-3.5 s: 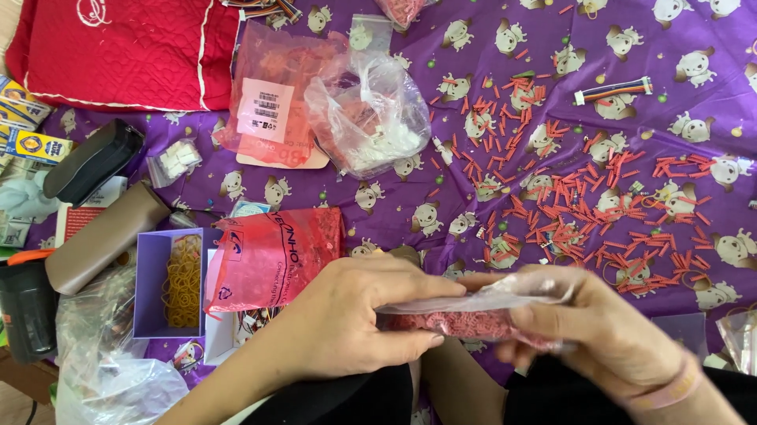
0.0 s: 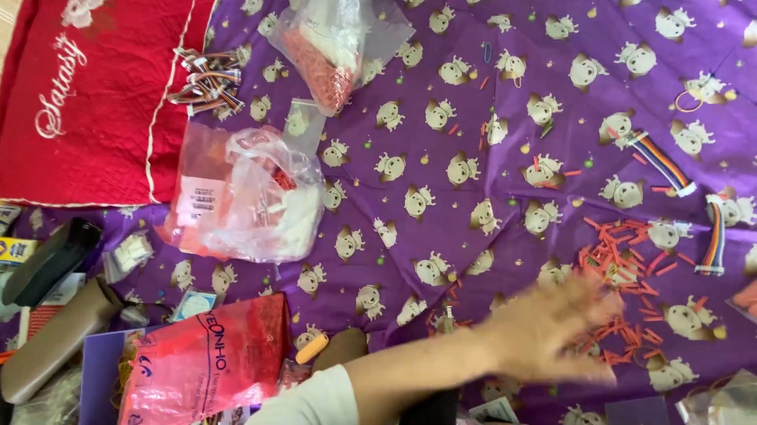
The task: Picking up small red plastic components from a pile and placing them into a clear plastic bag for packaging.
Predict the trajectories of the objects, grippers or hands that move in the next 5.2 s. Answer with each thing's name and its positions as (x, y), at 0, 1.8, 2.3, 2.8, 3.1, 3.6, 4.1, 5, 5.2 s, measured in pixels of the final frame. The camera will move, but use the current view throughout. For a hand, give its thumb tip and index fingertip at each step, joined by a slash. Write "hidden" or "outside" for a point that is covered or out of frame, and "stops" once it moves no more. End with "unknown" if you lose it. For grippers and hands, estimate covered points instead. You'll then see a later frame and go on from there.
clear zip bag with blue lettering: hidden hidden hidden outside (432, 417) (349, 309) (320, 321) (356, 312) (358, 312)
pile of red tube pieces: (615, 289) (610, 318) (612, 326) stops
left hand: (594, 376)/(611, 296) (590, 317)/(578, 227) (478, 420)/(507, 320) (595, 371)/(614, 353) (426, 310)/(392, 333) (293, 349)/(292, 288) (253, 313)/(270, 284) (300, 294)/(304, 293) (304, 291)/(303, 296)

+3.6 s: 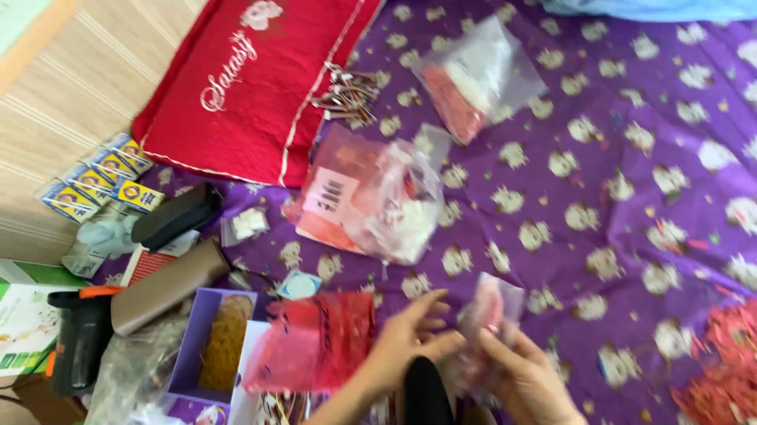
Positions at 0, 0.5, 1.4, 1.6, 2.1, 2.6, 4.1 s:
clear zip bag with blue lettering: (487, 328) (461, 331) (478, 336) (478, 336) (478, 335) (478, 335) (495, 302)
left hand: (457, 345)/(445, 295) (429, 303)/(435, 285) (435, 304)/(430, 304) (436, 302)/(427, 307) (437, 298)/(435, 301) (437, 302)/(434, 302) (472, 275)/(466, 277)
right hand: (493, 340)/(478, 329) (492, 319)/(483, 303) (515, 341)/(512, 315) (514, 342)/(513, 316) (506, 341)/(511, 311) (505, 339)/(510, 309) (518, 320)/(523, 292)

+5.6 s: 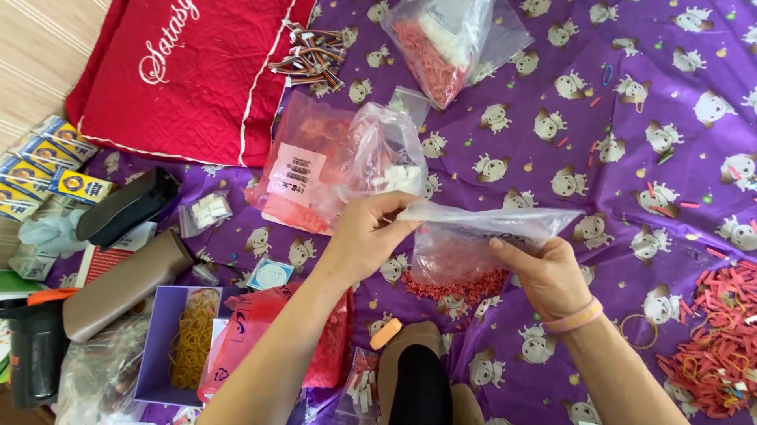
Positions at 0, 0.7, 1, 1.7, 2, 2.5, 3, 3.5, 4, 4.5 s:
clear zip bag with blue lettering: (479, 238) (541, 212) (617, 288) (627, 284) stops
heap of tiny red plastic components: (455, 286) (455, 286) (486, 268) (461, 259) (462, 258) (469, 257) (467, 259) (456, 254) (463, 258) (483, 268)
left hand: (418, 218)/(428, 212) (452, 246)/(440, 237) (476, 272)/(473, 247) (455, 279)/(458, 237) (453, 276)/(455, 231) (453, 267)/(462, 237) (454, 274)/(465, 233) (447, 220)/(464, 233) (449, 223)/(478, 233) (464, 237)/(496, 216)
right hand: (494, 244)/(495, 230) (538, 242)/(542, 225) (617, 324)/(630, 295) (476, 279)/(470, 239) (479, 277)/(475, 233) (476, 272)/(472, 240) (472, 274)/(471, 241) (457, 260)/(450, 237) (501, 230)/(473, 224) (509, 238)/(478, 219)

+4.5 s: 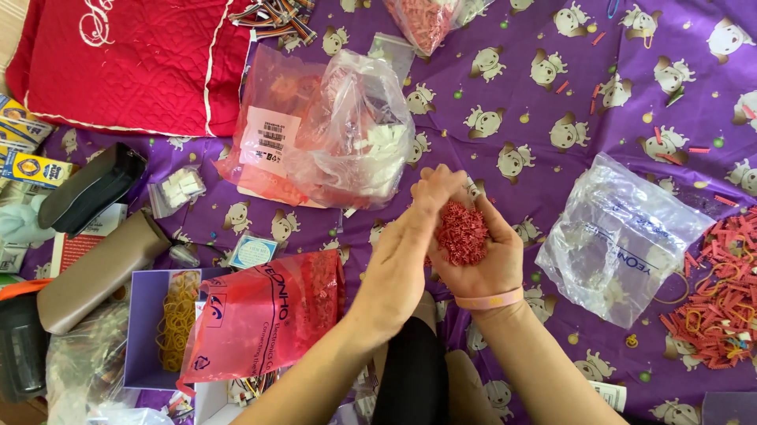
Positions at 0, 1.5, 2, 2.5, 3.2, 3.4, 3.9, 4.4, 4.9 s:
clear zip bag with blue lettering: (617, 238) (617, 238) (617, 238) (606, 222) (618, 232) (597, 236) (584, 252) (581, 272) (581, 272)
heap of tiny red plastic components: (462, 233) (473, 246) (516, 349) (609, 331) (611, 310) (615, 294) (451, 224) (451, 224) (439, 221)
left hand: (430, 203)/(470, 174) (422, 221)/(424, 206) (559, 258)/(554, 262) (558, 264)/(567, 259) (564, 278)/(581, 273) (577, 274)/(587, 267) (565, 279)/(570, 268) (428, 269)/(424, 182) (429, 251)/(437, 190)
right hand: (490, 198)/(456, 179) (493, 211)/(457, 178) (531, 319)/(493, 300) (628, 305)/(598, 269) (633, 295)/(613, 270) (650, 276)/(628, 268) (660, 276)/(618, 261) (581, 346)/(572, 379) (451, 256)/(455, 189)

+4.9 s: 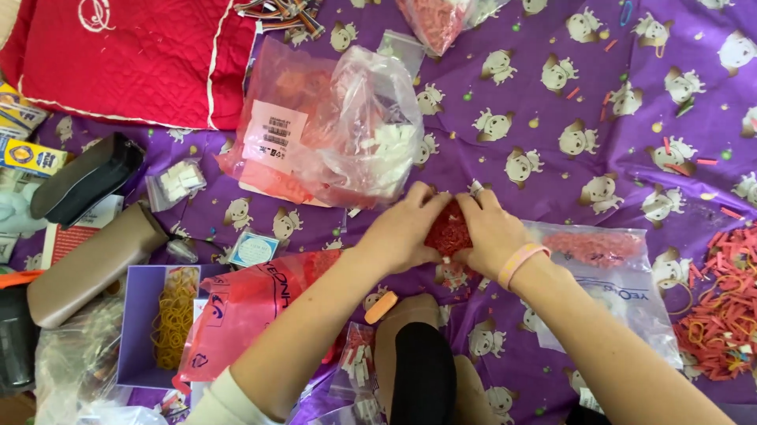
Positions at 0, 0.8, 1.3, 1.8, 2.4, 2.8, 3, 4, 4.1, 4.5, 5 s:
heap of tiny red plastic components: (448, 229) (457, 231) (455, 233) (473, 232) (464, 244) (468, 233) (473, 237) (476, 252) (478, 254) (473, 266) (473, 276)
left hand: (436, 259)/(447, 196) (438, 247)/(450, 209) (442, 264)/(447, 203) (462, 244)/(473, 214) (404, 194)/(431, 189) (462, 267)/(464, 211) (499, 325)/(496, 256) (499, 295)/(490, 271) (507, 289)/(502, 271) (471, 244)/(475, 242) (461, 195)/(468, 201)
right hand: (456, 262)/(462, 195) (467, 241)/(459, 208) (465, 255)/(464, 205) (471, 189)/(458, 204) (483, 215)/(459, 203) (493, 212)/(457, 187) (494, 216)/(454, 186) (487, 222)/(439, 190) (482, 225)/(442, 191) (481, 228)/(454, 213) (486, 249)/(451, 227)

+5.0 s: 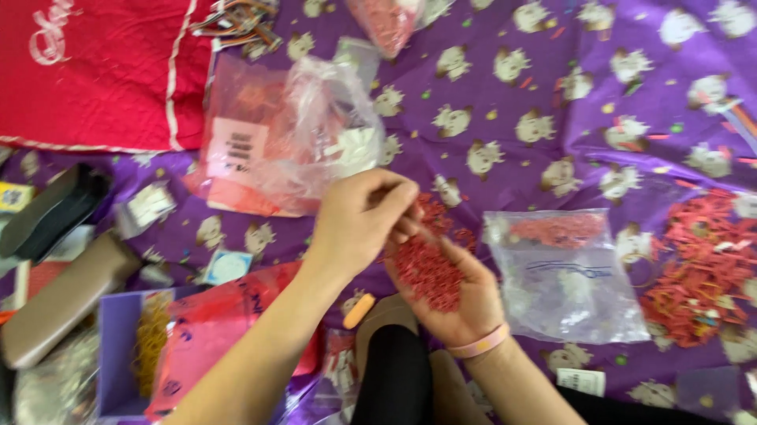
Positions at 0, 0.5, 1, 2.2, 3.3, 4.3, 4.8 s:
clear zip bag with blue lettering: (561, 276) (561, 276) (561, 276) (558, 267) (545, 304) stops
heap of tiny red plastic components: (428, 272) (458, 330) (596, 407) (591, 309) (436, 254) (413, 244) (413, 243)
left hand: (411, 193)/(420, 198) (479, 237)/(485, 216) (536, 329)/(541, 287) (549, 306)/(551, 300) (414, 235)/(434, 204) (397, 263)/(404, 216) (400, 264)/(404, 218)
right hand: (446, 244)/(411, 226) (483, 297)/(446, 282) (618, 381)/(572, 348) (629, 293)/(592, 263) (448, 305)/(437, 274) (424, 268)/(423, 218) (425, 267)/(427, 219)

